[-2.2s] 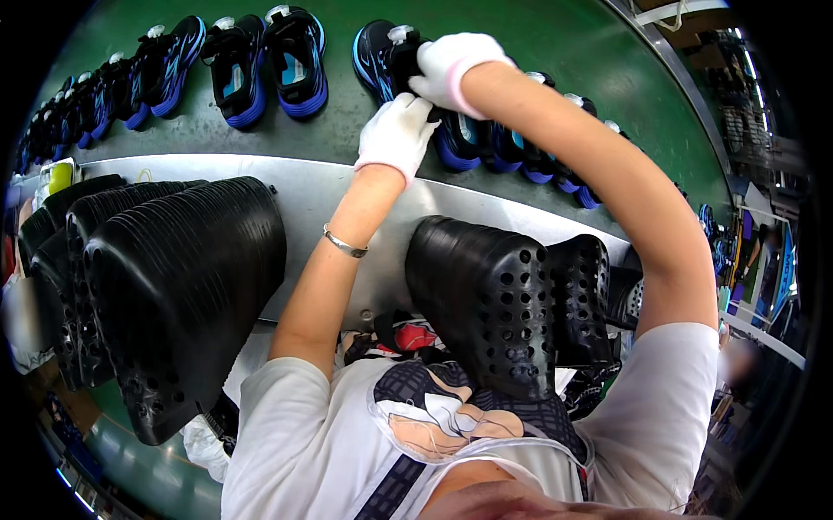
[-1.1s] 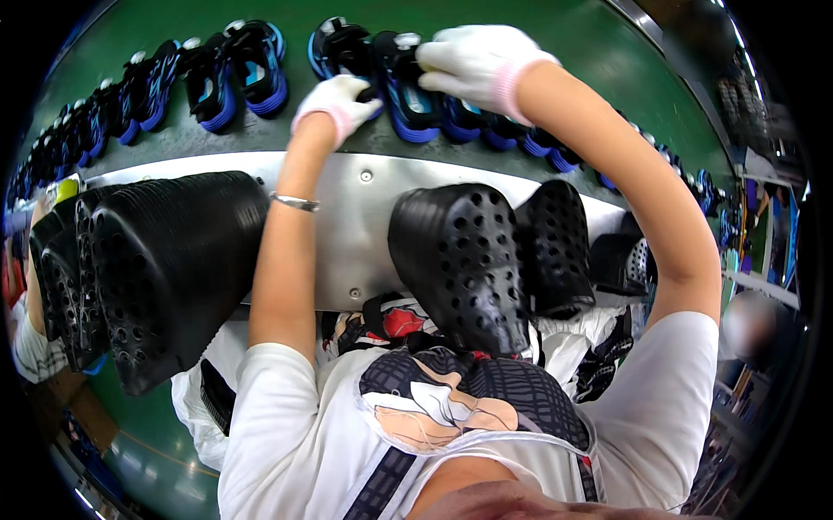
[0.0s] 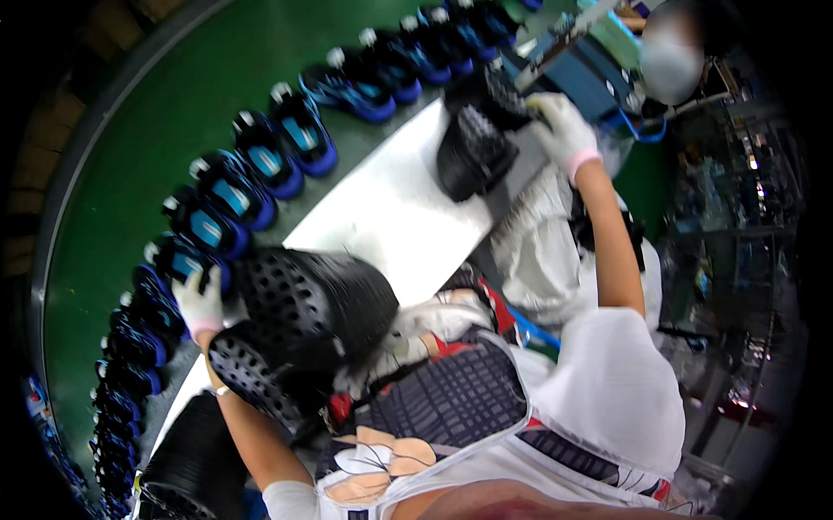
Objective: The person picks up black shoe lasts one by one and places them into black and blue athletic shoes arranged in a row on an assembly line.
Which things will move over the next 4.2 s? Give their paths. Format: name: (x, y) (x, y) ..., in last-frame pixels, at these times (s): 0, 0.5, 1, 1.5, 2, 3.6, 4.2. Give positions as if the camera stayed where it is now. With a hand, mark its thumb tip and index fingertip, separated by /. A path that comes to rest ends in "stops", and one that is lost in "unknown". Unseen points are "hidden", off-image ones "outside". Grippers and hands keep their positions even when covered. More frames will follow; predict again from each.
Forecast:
black perforated shoe last: (505, 97) (516, 95) (177, 195) (140, 290) (143, 283) hidden hidden
black and blue athletic shoe: (186, 264) (190, 252) (131, 337) (131, 337) (131, 337) (156, 279) (163, 283)
left hand: (214, 272)/(200, 269) (219, 260)/(207, 255) (158, 261)/(155, 214) (130, 296)/(131, 259) (129, 281)/(145, 252) (216, 269)/(217, 273) (208, 286)/(204, 292)
right hand: (539, 125)/(533, 107) (541, 128)/(541, 111) (250, 203)/(219, 185) (182, 295)/(184, 250) (159, 285)/(172, 255) (184, 275)/(181, 269) (183, 291)/(179, 288)

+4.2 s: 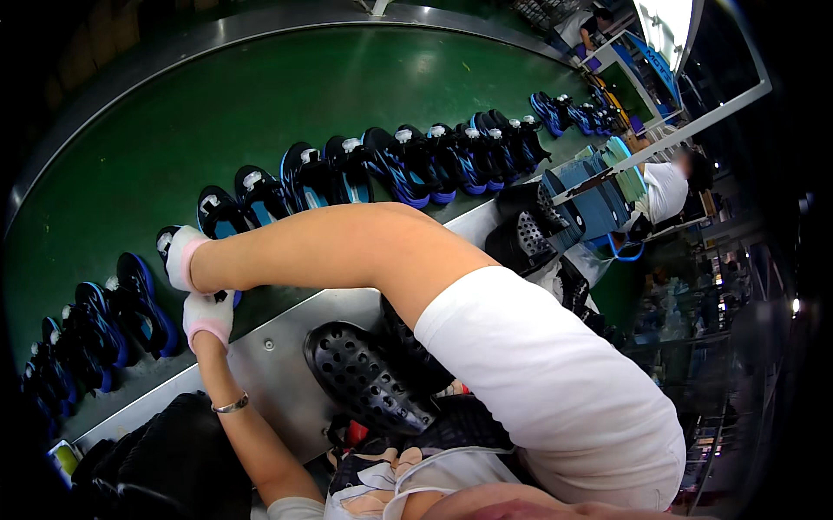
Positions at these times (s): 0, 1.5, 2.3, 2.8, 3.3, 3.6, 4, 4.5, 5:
black and blue athletic shoe: (185, 260) (154, 282) (150, 279) (148, 281) (146, 284) (146, 284) (142, 284) (141, 287) (144, 291)
left hand: (230, 286)/(218, 291) (153, 287)/(123, 270) (141, 277)/(122, 257) (139, 277)/(118, 262) (134, 276)/(117, 262) (133, 275)/(117, 263) (142, 293)/(123, 255) (135, 293)/(117, 268) (137, 294)/(120, 273)
right hand: (199, 280)/(192, 275) (443, 318)/(446, 323) (443, 323)/(445, 324) (441, 321)/(441, 319) (444, 318)/(445, 320) (442, 319)/(442, 318) (447, 316)/(446, 315) (450, 315)/(453, 316) (450, 305)/(450, 309)

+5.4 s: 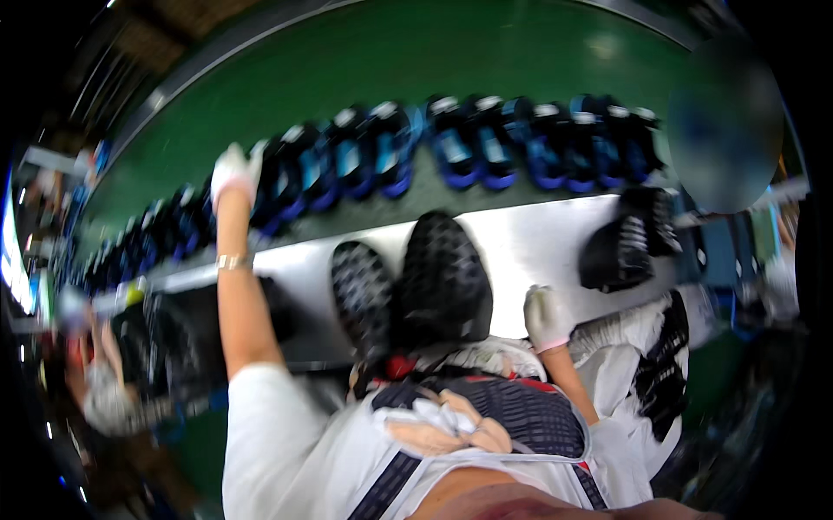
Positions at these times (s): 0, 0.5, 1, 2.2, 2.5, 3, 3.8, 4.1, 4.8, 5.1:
black perforated shoe last: (633, 250) (633, 250) (633, 250) (620, 246) (648, 230) (278, 208) (295, 193) (288, 200) (291, 192) hidden
black and blue athletic shoe: (237, 212) (210, 227) stops
black and blue athletic shoe: (277, 179) (283, 190) (311, 181) (293, 188) (293, 188) (283, 192) (266, 199) (273, 194) (270, 194) (263, 197)
black and blue athletic shoe: (310, 166) (310, 166) (352, 173) (322, 174) stops
left hand: (258, 156)/(236, 159) (287, 191)/(277, 190) (333, 176)/(322, 178) (296, 216)/(289, 204) (282, 214)/(274, 201) (211, 162)/(287, 125) (279, 214)/(266, 204) (318, 213)/(300, 206) stops
right hand: (530, 295)/(531, 301) (516, 304)/(521, 310) (517, 299)/(521, 302) (613, 274)/(631, 244) (639, 263)/(661, 234) (322, 255)/(308, 186) (303, 202)/(342, 179) (289, 200)/(326, 173) (301, 191)/(300, 183) (297, 189)/(297, 185)

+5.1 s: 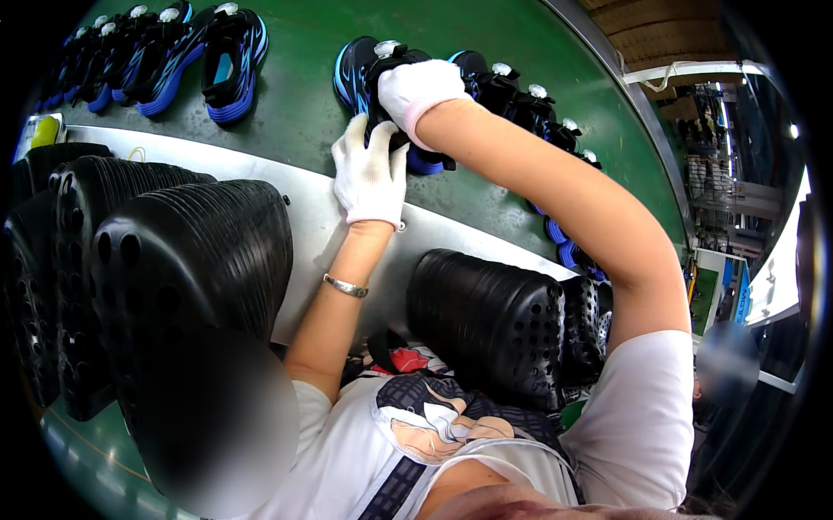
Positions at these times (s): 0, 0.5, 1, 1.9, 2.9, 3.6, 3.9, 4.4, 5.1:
black perforated shoe last: hidden hidden hidden (612, 311) (566, 213) (481, 131) (470, 110) (382, 101) (370, 77)
black and blue athletic shoe: (363, 84) (352, 82) (272, 61) stops
black and blue athletic shoe: (420, 107) (420, 107) (420, 107) (373, 84) hidden hidden (379, 79) (337, 65) (333, 64)
left hand: (402, 147)/(388, 130) (393, 143)/(381, 126) (392, 140)/(381, 110) (378, 111)/(364, 91) (563, 214)/(570, 169) (451, 120)/(483, 109) (378, 116)/(357, 84) (356, 125)/(342, 96) (352, 125)/(343, 97)
right hand: (410, 109)/(406, 103) (399, 97)/(405, 89) (643, 278)/(644, 275) (600, 331)/(607, 320) (567, 289)/(585, 250) (503, 202)/(521, 192) (489, 159)/(506, 159) (402, 110)/(436, 115) (385, 70)/(419, 89)

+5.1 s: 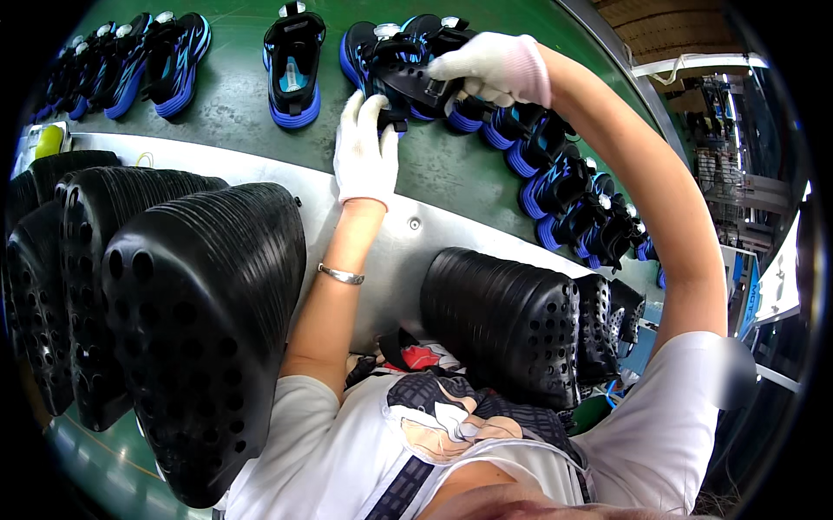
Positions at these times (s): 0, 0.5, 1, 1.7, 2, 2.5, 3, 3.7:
black and blue athletic shoe: (371, 68) (366, 63) (361, 62) (340, 74) (287, 58) stops
black and blue athletic shoe: (396, 51) (396, 51) (396, 51) (396, 51) (341, 45) (327, 57) (422, 110) (434, 103)
black and blue athletic shoe: (435, 64) (435, 64) (435, 64) (435, 64) (435, 64) (381, 62) (477, 131) (489, 125)
black and blue athletic shoe: (478, 90) (478, 90) (478, 90) (478, 90) (430, 71) (429, 86) (508, 138) (515, 118)
black and blue athletic shoe: (508, 119) (508, 119) (508, 119) (508, 119) (469, 89) (461, 103) (520, 144) (522, 131)
left hand: (390, 128)/(382, 100) (391, 127)/(374, 97) (385, 122)/(372, 98) (371, 115)/(342, 84) (421, 101)/(421, 62) (438, 120)/(419, 96) (516, 188)/(502, 165) (498, 146)/(503, 121)
right hand: (430, 77)/(460, 96) (384, 82)/(382, 75) (373, 82)/(371, 74) (471, 66)/(479, 67) (462, 135)/(460, 103) (481, 151)/(475, 122) (552, 202)/(552, 180) (632, 321)/(628, 317)

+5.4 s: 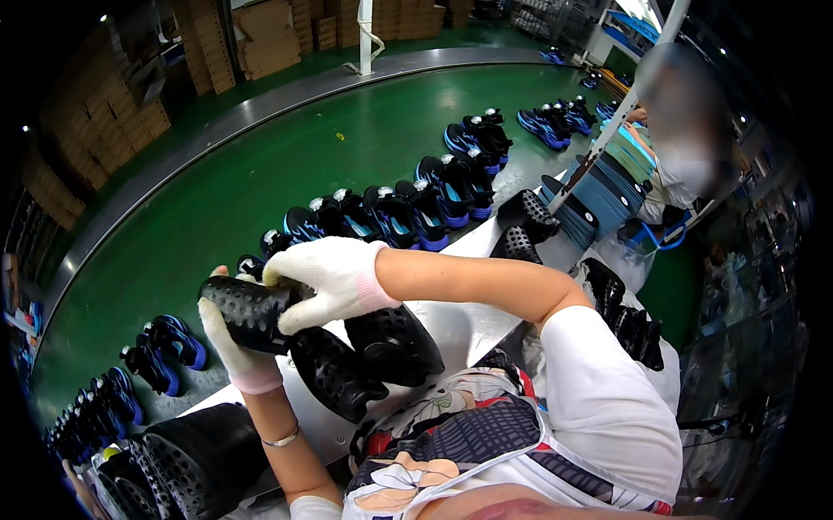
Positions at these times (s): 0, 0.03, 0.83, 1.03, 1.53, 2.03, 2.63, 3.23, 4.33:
black perforated shoe last: (250, 313) (247, 313) (281, 269) (301, 269) (263, 283) hidden hidden hidden hidden
black and blue athletic shoe: hidden hidden (249, 293) (249, 295) (244, 296) (249, 289) (247, 292) (248, 289) (225, 309)
left hand: (199, 299)/(228, 265) (198, 302)/(221, 271) (254, 305)/(241, 298) (286, 310)/(260, 299) (289, 310)/(265, 305) (293, 304)/(273, 303) (289, 304)/(275, 304) (276, 305)/(262, 304) (242, 330)/(222, 322)
right hand: (291, 326)/(289, 284) (286, 324)/(287, 285) (297, 281)/(317, 258) (301, 278)/(324, 256) (263, 285)/(281, 262) (269, 285)/(266, 279) (269, 283)/(267, 281) (433, 212)/(441, 206) (564, 222)/(559, 205)

